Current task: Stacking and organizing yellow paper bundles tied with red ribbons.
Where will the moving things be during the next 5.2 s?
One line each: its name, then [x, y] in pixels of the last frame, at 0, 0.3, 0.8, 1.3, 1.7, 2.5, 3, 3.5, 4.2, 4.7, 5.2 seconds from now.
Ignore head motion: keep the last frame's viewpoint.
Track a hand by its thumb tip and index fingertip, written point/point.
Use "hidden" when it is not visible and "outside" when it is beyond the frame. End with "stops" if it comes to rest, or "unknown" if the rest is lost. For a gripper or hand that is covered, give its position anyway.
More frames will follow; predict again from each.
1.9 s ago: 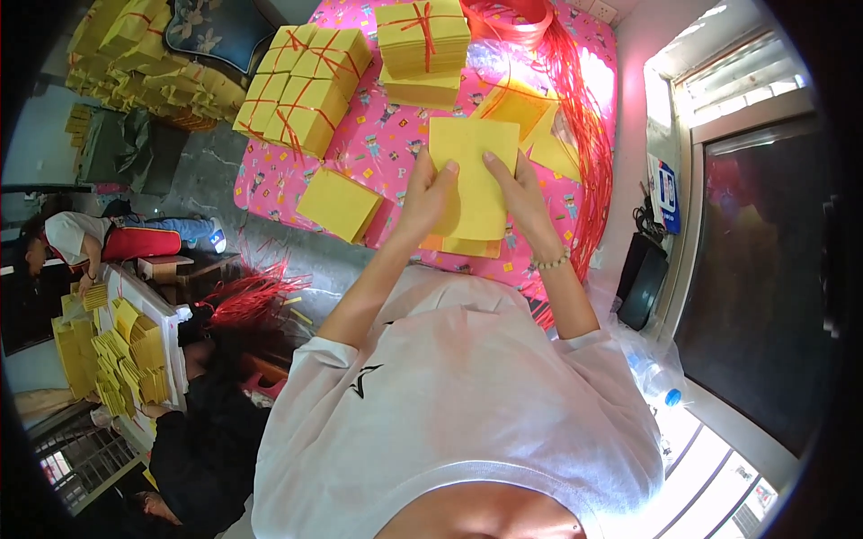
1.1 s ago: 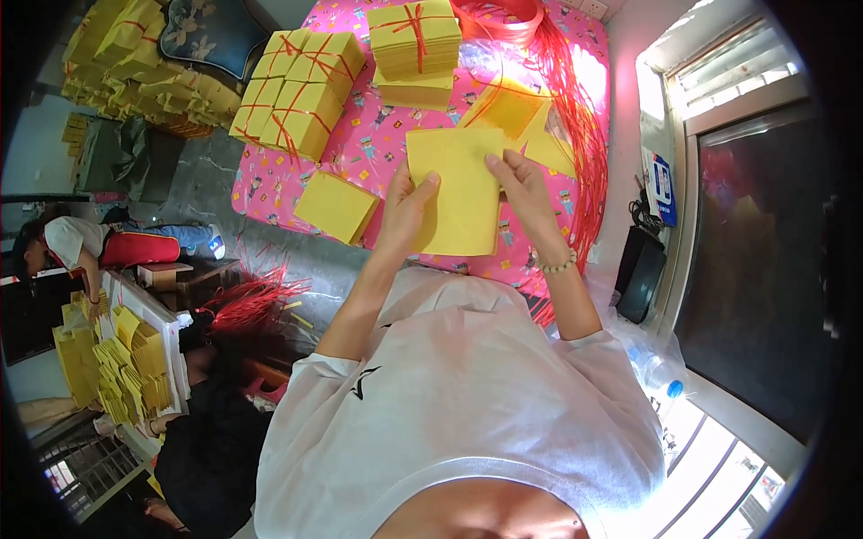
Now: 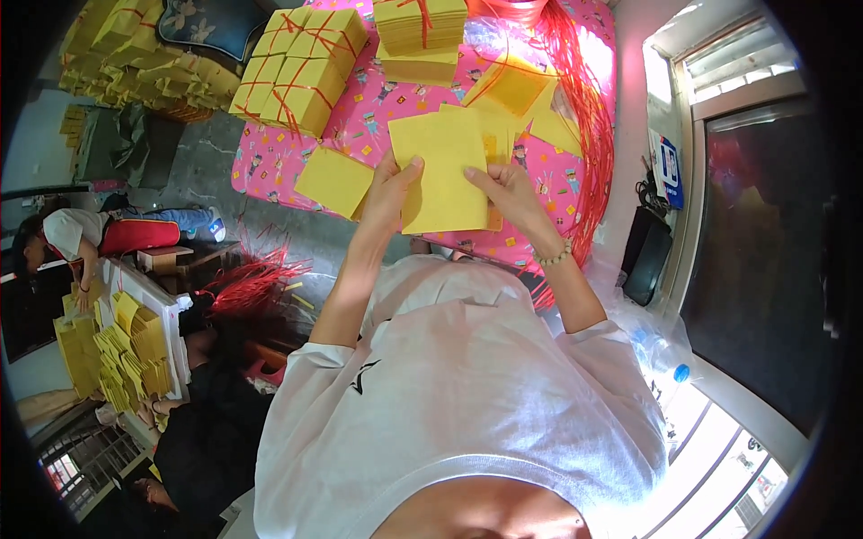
yellow joss paper sheets: [440, 172] [432, 167] [401, 153] [409, 200] [348, 193] [339, 183] stops
yellow joss paper sheets with gold foil: [496, 146] [496, 146] [496, 146] [496, 146] [496, 146] [496, 146] [496, 146] [496, 146] [496, 146] [464, 167] [468, 167]
left hand: [421, 156]/[424, 140] [411, 153]/[414, 139] [384, 150]/[379, 133] [394, 193]/[390, 172] [334, 197]/[334, 187] [331, 190]/[332, 189] [332, 191]/[332, 190] [333, 190]/[330, 192] [329, 186]/[310, 181] [442, 226]/[446, 201] [441, 212]/[442, 207]
right hand: [467, 172]/[467, 192] [460, 177]/[460, 192] [450, 183]/[448, 192] [432, 154]/[430, 161] [383, 196]/[390, 200] [369, 175]/[379, 171] [372, 177]/[382, 173] [469, 187]/[471, 182] [488, 234]/[486, 206] [488, 229]/[486, 214] [488, 219]/[491, 213]

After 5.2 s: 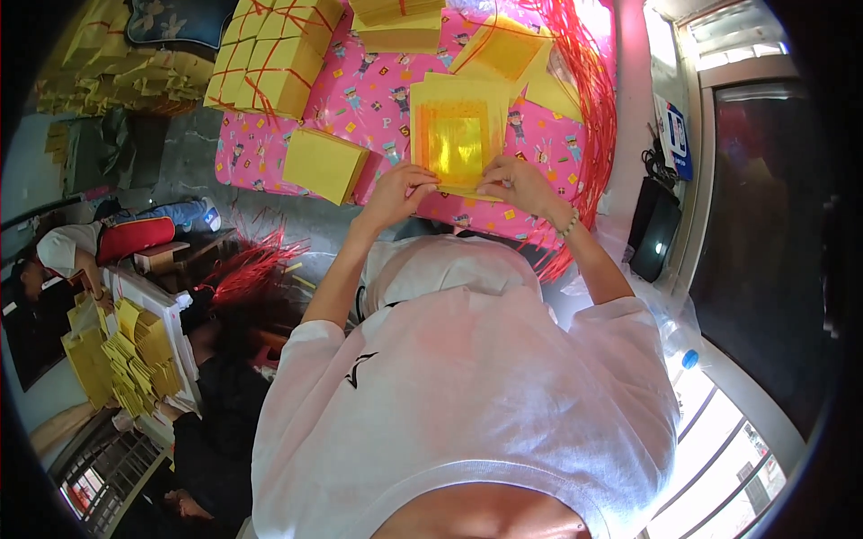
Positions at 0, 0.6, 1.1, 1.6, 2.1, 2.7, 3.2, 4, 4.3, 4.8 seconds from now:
yellow joss paper sheets with gold foil: [458, 140] [459, 138] [460, 138] [462, 121] [476, 129] [493, 114] [502, 121] [499, 121] [487, 110] [496, 110]
left hand: [433, 188]/[433, 182] [430, 182]/[428, 180] [440, 186]/[434, 177] [433, 156]/[439, 141] [459, 147]/[469, 136] [474, 134]/[443, 102] [471, 126]/[467, 99] [471, 105]/[465, 82] [465, 87]/[466, 73] [472, 87]/[468, 71]
right hand: [484, 193]/[487, 187] [482, 181]/[488, 180] [481, 179]/[489, 179] [494, 142]/[512, 111] [483, 156]/[471, 108] [483, 136]/[486, 109] [495, 130]/[503, 98] [496, 114]/[495, 97] [491, 89]/[488, 80] [499, 94]/[499, 74]

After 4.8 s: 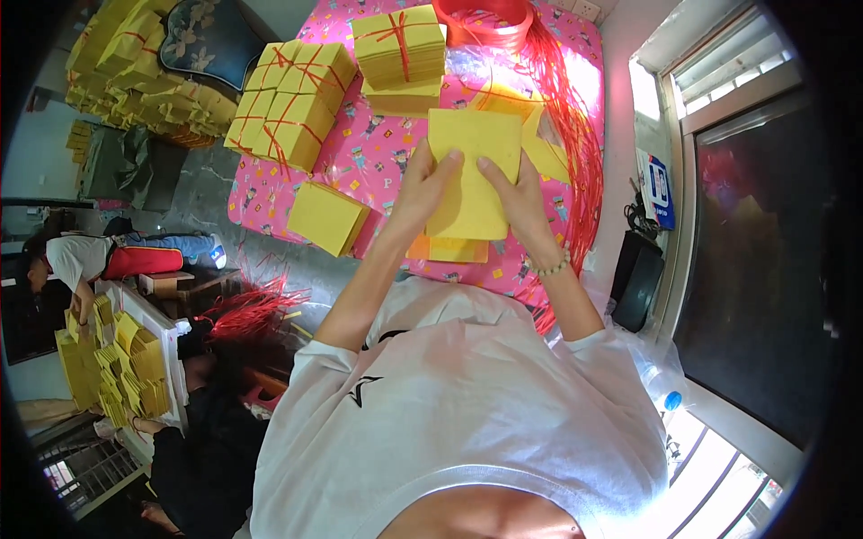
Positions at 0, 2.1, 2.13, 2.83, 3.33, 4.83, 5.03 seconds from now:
yellow joss paper sheets with gold foil: [472, 174] [439, 183] [438, 183] [404, 174] [418, 231] [326, 217] [325, 216]
left hand: [459, 152]/[457, 137] [420, 162]/[424, 149] [419, 161]/[424, 149] [386, 165]/[383, 151] [404, 214]/[398, 191] [312, 222]/[310, 217] [313, 221]/[310, 217]
right hand: [482, 159]/[484, 140] [462, 185]/[461, 198] [461, 184]/[460, 197] [452, 202]/[449, 205] [444, 171]/[438, 177] [359, 201]/[365, 197] [357, 205]/[363, 200]

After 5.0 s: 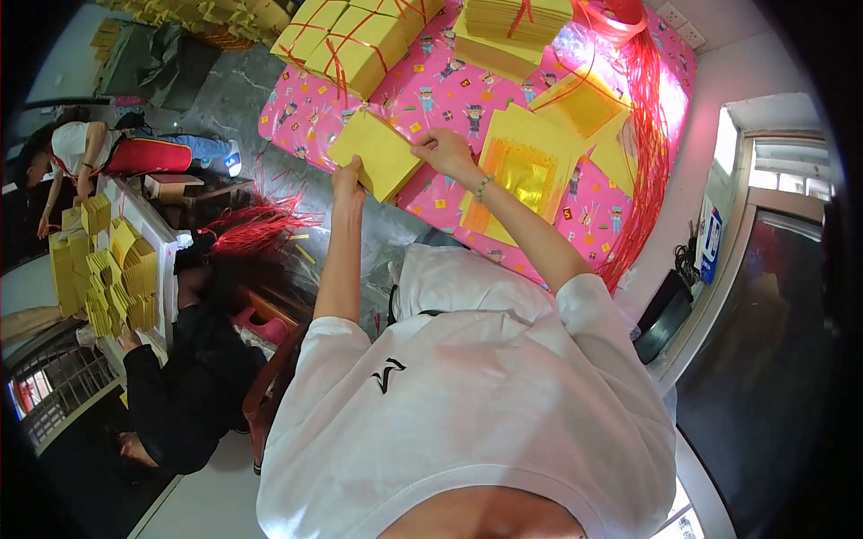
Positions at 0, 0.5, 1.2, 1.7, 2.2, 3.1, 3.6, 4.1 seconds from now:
yellow joss paper sheets with gold foil: [520, 175] [520, 175] [520, 175] [519, 179] [522, 169] [521, 167] [536, 190] [567, 177]
left hand: [357, 154]/[353, 147] [363, 154]/[343, 159] [405, 166]/[395, 154] [481, 230]/[488, 215] [485, 209]/[487, 198] [518, 193]/[522, 185] [534, 218]/[538, 192] [546, 225]/[537, 189]
right hand: [415, 151]/[421, 146] [413, 155]/[420, 151] [518, 226]/[524, 207] [527, 243]/[533, 224] [535, 212]/[538, 213] [558, 190]/[576, 147] [560, 204]/[546, 174] [592, 177]/[577, 165]

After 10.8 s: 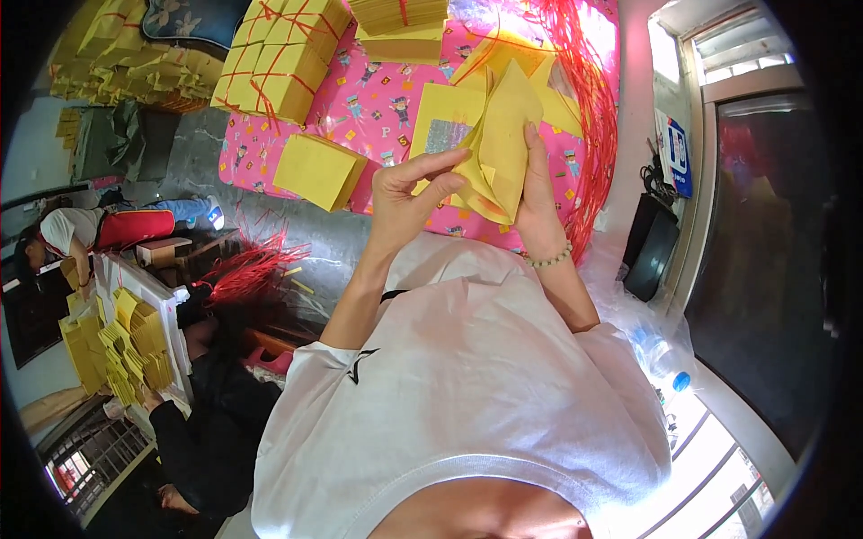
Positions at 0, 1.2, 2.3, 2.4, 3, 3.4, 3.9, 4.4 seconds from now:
left hand: [458, 182]/[457, 154] [467, 182]/[446, 155] [466, 178]/[456, 139] [465, 177]/[456, 139] [462, 177]/[463, 142] [461, 177]/[463, 145] [463, 176]/[465, 144] [437, 171]/[437, 166]
right hand: [532, 125]/[495, 120] [547, 121]/[518, 113] [543, 124]/[513, 116] [543, 124]/[513, 116] [532, 124]/[495, 118] [530, 123]/[492, 119] [523, 126]/[484, 124] [539, 127]/[507, 117]

